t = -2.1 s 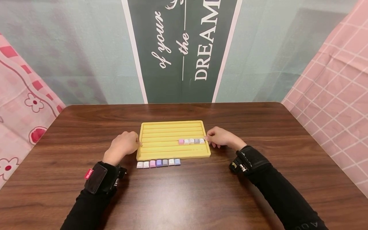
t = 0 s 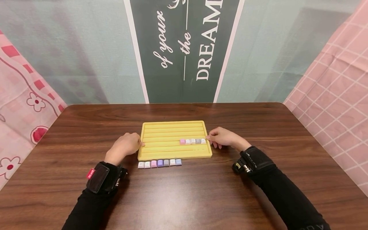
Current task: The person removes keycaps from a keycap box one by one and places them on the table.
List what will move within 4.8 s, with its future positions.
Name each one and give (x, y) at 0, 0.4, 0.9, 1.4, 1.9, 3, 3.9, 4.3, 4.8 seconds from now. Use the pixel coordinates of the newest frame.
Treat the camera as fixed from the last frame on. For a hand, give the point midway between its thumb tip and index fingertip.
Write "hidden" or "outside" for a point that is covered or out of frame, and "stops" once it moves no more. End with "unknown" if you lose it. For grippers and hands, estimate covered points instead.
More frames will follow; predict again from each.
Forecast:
right hand: (213, 142) (213, 142) (213, 141) (214, 141) (211, 137) (197, 140) (189, 144) (186, 144) (185, 144)

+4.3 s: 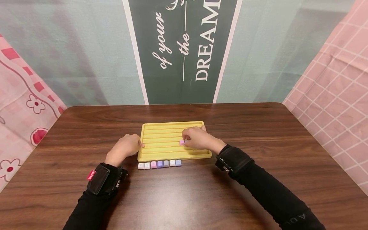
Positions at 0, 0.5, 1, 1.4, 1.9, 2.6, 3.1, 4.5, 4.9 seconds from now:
pink keycap: (182, 142) (182, 142) (182, 142) (182, 142) (182, 142) (184, 141) (186, 143) (186, 153) (185, 157)
right hand: (186, 144) (185, 144) (185, 144) (184, 145) (184, 144) (187, 144) (188, 146) (189, 157) (189, 161)

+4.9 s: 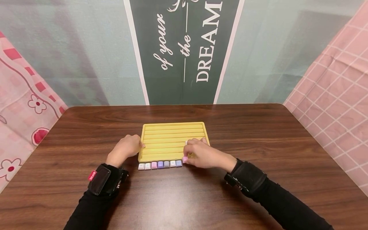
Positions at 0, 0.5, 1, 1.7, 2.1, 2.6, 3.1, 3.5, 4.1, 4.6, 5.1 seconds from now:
right hand: (189, 163) (188, 166) (189, 166) (189, 165) (189, 165) (188, 165) (188, 162) (189, 158) (190, 151) (190, 145) (190, 142)

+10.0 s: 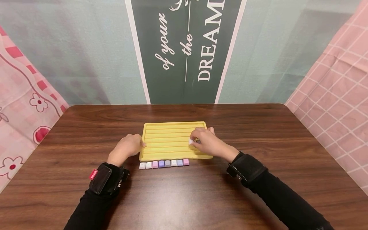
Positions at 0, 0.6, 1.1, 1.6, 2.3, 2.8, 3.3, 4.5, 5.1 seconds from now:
white keycap: (190, 142) (190, 147) (191, 152) (192, 155) (192, 161) stops
right hand: (194, 145) (194, 150) (195, 155) (196, 159) (197, 164) stops

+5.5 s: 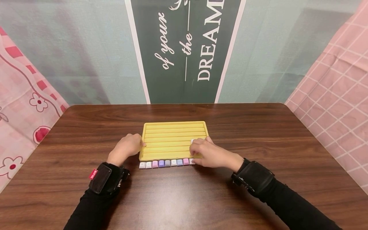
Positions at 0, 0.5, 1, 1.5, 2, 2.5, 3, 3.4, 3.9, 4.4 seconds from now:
right hand: (197, 161) (198, 155) (197, 150) (199, 145) stops

